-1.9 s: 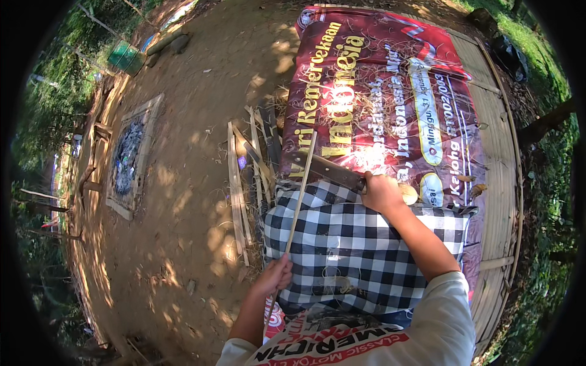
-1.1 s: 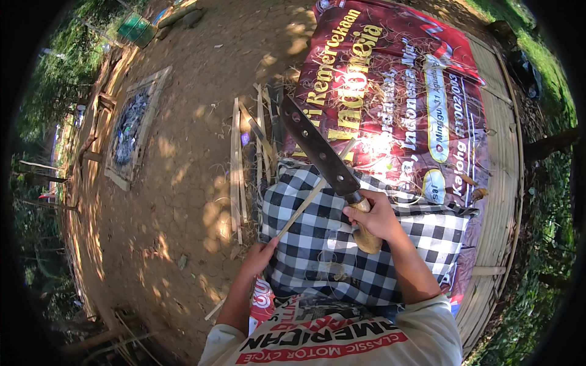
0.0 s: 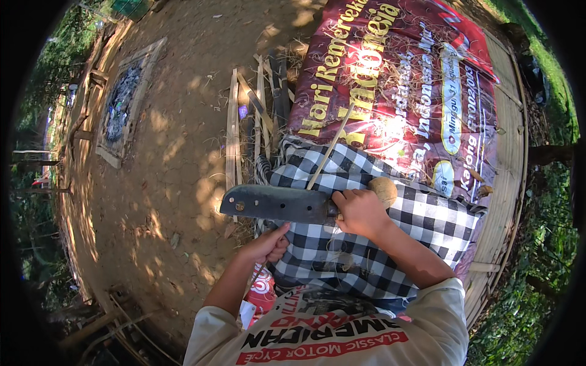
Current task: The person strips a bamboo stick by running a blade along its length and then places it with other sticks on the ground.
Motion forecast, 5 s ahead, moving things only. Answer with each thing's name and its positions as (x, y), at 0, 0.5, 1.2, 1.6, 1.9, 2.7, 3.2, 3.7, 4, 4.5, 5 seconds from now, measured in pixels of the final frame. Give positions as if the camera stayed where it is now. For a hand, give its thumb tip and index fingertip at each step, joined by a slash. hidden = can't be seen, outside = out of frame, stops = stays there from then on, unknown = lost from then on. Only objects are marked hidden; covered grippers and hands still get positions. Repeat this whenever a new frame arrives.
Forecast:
machete with wooden handle: (302, 206) (324, 196) (299, 209) (308, 199) (378, 116) (304, 173) (302, 187) (309, 174) (380, 99) (404, 123) (393, 127)
thin bamboo stick: (302, 199) (301, 202) (300, 202) (300, 200) (300, 201) (292, 205) (288, 210) (288, 208) (290, 202) (292, 209) (279, 207)
left hand: (286, 222)/(271, 243) (287, 221)/(272, 241) (289, 223)/(274, 243) (286, 222)/(272, 243) (288, 220)/(274, 241) (282, 218)/(269, 240) (281, 218)/(269, 240) (281, 217)/(268, 240) (281, 217)/(269, 238) (280, 226)/(274, 246) (271, 224)/(268, 240)
right hand: (338, 217)/(341, 202) (364, 194)/(365, 185) (342, 207)/(344, 201) (348, 197)/(351, 188) (396, 156)/(402, 153) (344, 190)/(347, 182) (344, 188)/(347, 178) (349, 174)/(351, 165) (390, 137)/(398, 132) (408, 172)/(408, 155) (400, 172)/(403, 151)

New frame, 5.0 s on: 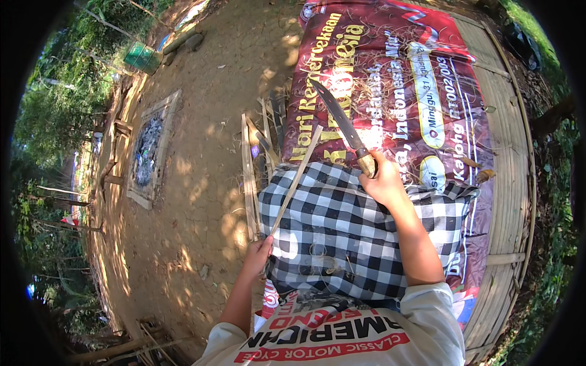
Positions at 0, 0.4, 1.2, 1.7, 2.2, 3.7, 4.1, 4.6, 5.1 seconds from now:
machete with wooden handle: (351, 135) (351, 125) (296, 205) (301, 209) (298, 205) (305, 172) (314, 157) (319, 152) (334, 144)
left hand: (269, 238)/(270, 253) (270, 237)/(268, 246) (282, 229)/(274, 247) stops
right hand: (367, 174)/(368, 154) (370, 172)/(371, 151) (321, 224)/(325, 201) (329, 227)/(334, 206) (320, 220)/(333, 203) (322, 189)/(341, 178) (330, 174)/(347, 165) (335, 167)/(354, 162) (351, 163)/(370, 154)

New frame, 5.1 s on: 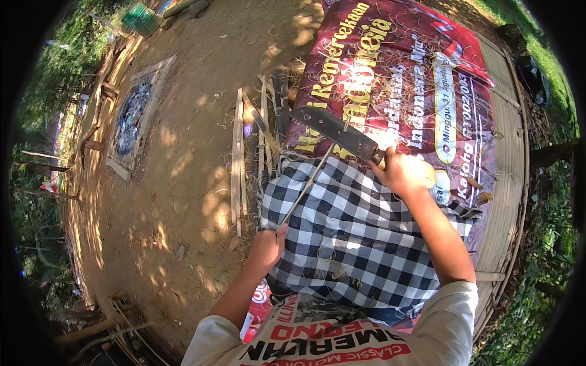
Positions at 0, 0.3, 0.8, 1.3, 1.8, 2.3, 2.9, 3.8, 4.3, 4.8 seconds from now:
machete with wooden handle: (355, 142) (337, 165) (386, 150) (403, 131) (353, 173) (356, 178) (350, 187) (357, 187) (329, 215) (340, 209)
left hand: (285, 225)/(277, 244) (284, 227)/(276, 245) (284, 225)/(277, 241) (278, 229)/(270, 245) (278, 235)/(265, 248) stops
right hand: (370, 165)/(390, 159) (364, 175)/(382, 160) (399, 174)/(415, 175) (400, 175)/(404, 185) (360, 219)/(359, 212) (366, 229)/(366, 222) (363, 240)/(362, 233) (360, 243)/(358, 236) (351, 260)/(350, 254) (356, 262)/(353, 256)

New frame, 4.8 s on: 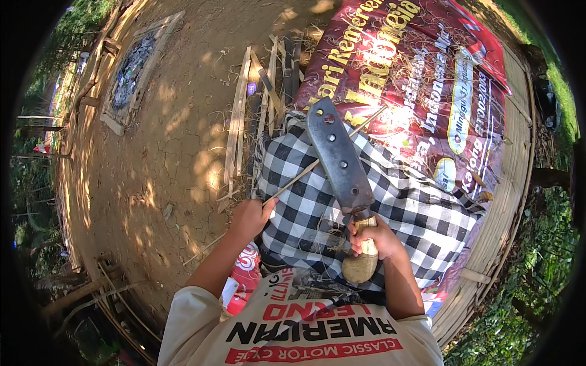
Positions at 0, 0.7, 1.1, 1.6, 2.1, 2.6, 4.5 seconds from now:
machete with wooden handle: (348, 178) (385, 155) (375, 156) (366, 161) (345, 174) (348, 169) (337, 185)
left hand: (275, 200)/(261, 213) (272, 210)/(266, 214) (273, 212)/(266, 212) (273, 210)/(267, 211) (274, 208)/(268, 211) stops
right hand: (359, 239)/(356, 232) (383, 212)/(381, 205) (383, 219)/(383, 209) (377, 216)/(376, 204) (360, 223)/(366, 212) (356, 218)/(362, 208) (357, 233)/(357, 220)

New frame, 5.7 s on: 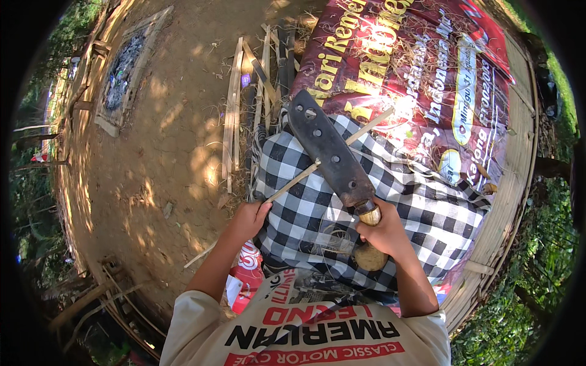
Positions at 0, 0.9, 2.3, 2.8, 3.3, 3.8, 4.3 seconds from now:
machete with wooden handle: (343, 172) (341, 173) (387, 126) (350, 145) (482, 120) (400, 119) (319, 149)
thin bamboo stick: (289, 185) (293, 181) (282, 177) (279, 177) (277, 173) (277, 179) (283, 180)
right hand: (360, 224)/(360, 209) (364, 220)/(367, 203) (424, 151)/(433, 143) (394, 169)/(402, 157) (480, 165)/(485, 161) (426, 165)/(431, 159) (363, 172)/(370, 159)

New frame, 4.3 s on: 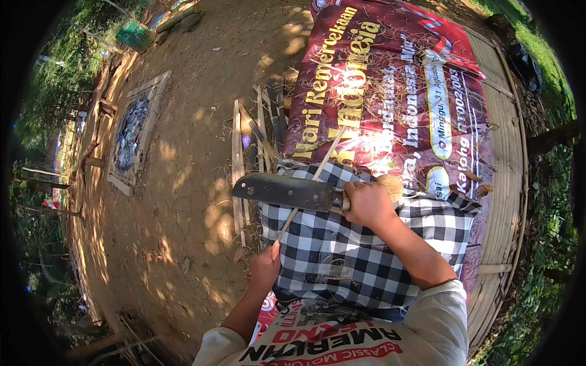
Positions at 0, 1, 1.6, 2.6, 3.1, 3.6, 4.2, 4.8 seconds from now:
machete with wooden handle: (309, 195) (450, 139) (319, 192) (472, 131) (406, 148) (419, 131) (411, 134) (409, 137)
thin bamboo stick: (286, 226) (281, 225) (289, 229) (291, 227) (288, 229) (289, 234) (303, 228) (306, 231)
left hand: (278, 246)/(275, 254) (273, 239)/(268, 257) (278, 243)/(271, 262) (279, 244)/(271, 261) (280, 248)/(277, 268) (276, 252)/(278, 267) (288, 256)/(286, 266) (292, 257)/(289, 267)
right hand: (350, 207)/(354, 196) (461, 187)/(468, 182) (355, 194)/(356, 185) (465, 169)/(469, 170) (428, 180)/(432, 172) (432, 171)/(438, 166) stops

